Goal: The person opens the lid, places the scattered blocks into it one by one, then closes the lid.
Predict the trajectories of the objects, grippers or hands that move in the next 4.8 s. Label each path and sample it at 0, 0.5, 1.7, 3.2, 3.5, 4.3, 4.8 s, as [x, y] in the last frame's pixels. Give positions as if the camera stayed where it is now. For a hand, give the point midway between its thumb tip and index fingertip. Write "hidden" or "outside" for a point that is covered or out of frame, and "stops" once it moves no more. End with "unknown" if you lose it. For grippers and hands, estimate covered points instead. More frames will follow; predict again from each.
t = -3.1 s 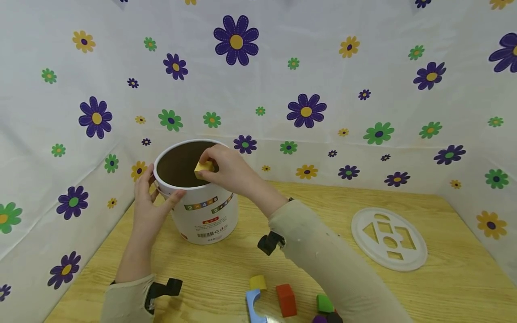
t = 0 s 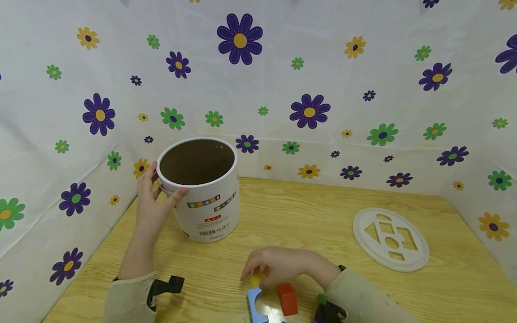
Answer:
yellow cylinder block: [257, 281] [256, 282] [253, 263] [232, 199] [223, 176] [205, 166] hidden
right hand: [254, 280] [256, 280] [256, 261] [234, 199] [227, 178] [210, 166] [207, 166]

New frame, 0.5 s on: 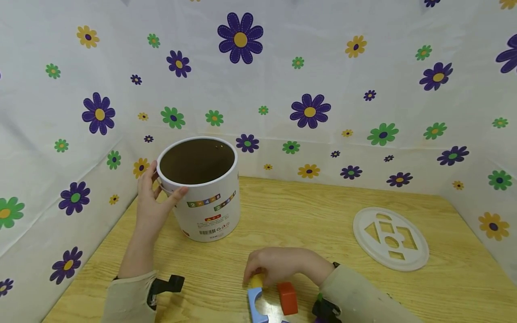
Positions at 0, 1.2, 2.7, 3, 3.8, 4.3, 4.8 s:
yellow cylinder block: [256, 282] [253, 262] [232, 199] [224, 176] [205, 165] hidden hidden
right hand: [257, 279] [256, 260] [234, 199] [227, 177] [210, 166] [207, 166] [214, 175]

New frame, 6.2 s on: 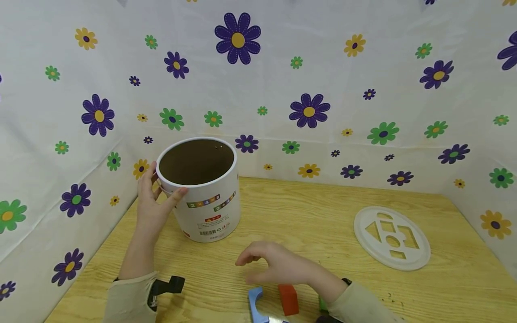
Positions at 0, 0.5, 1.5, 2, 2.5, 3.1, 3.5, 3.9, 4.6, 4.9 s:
light blue arch block: [254, 306] [254, 306] [255, 309] [252, 307] [243, 273] [232, 228] [226, 190] [216, 168] [207, 165] [209, 166]
right hand: [244, 269] [250, 288] [254, 297] [253, 290] [250, 260] [242, 218] [238, 184] [228, 162] [215, 156] [215, 158]

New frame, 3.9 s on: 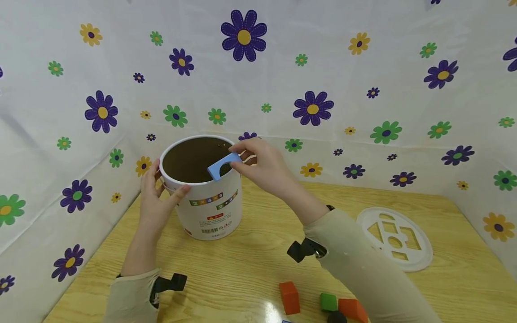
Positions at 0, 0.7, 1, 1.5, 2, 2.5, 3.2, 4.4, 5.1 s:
right hand: [233, 159] [220, 153] [220, 155] [217, 156] [220, 168] [239, 198] [274, 255] [285, 291] [282, 282]

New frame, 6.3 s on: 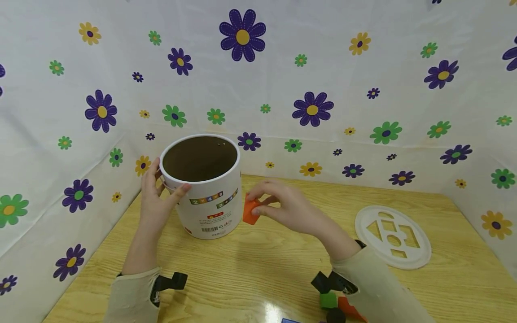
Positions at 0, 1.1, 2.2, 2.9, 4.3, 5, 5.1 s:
red block: [251, 209] [216, 163] hidden hidden hidden hidden hidden
purple cylinder block: hidden hidden hidden hidden [321, 322] [318, 313] [316, 311]
right hand: [252, 206] [217, 161] [227, 186] [280, 248] outside [314, 310] [313, 307]

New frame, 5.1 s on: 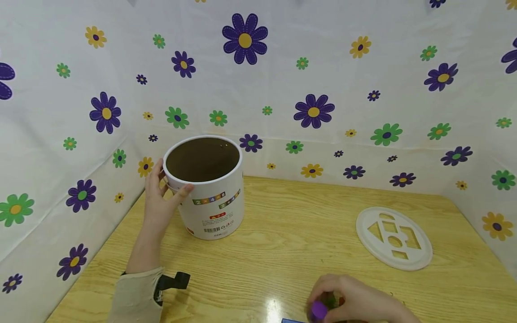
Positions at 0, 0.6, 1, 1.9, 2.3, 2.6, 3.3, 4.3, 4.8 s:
purple cylinder block: [317, 311] [300, 281] [283, 243] [236, 162] [216, 160] [214, 163] hidden hidden hidden
right hand: [315, 307] [299, 278] [282, 241] [238, 161] [220, 159] [217, 162] [219, 165] [263, 240] [277, 289]

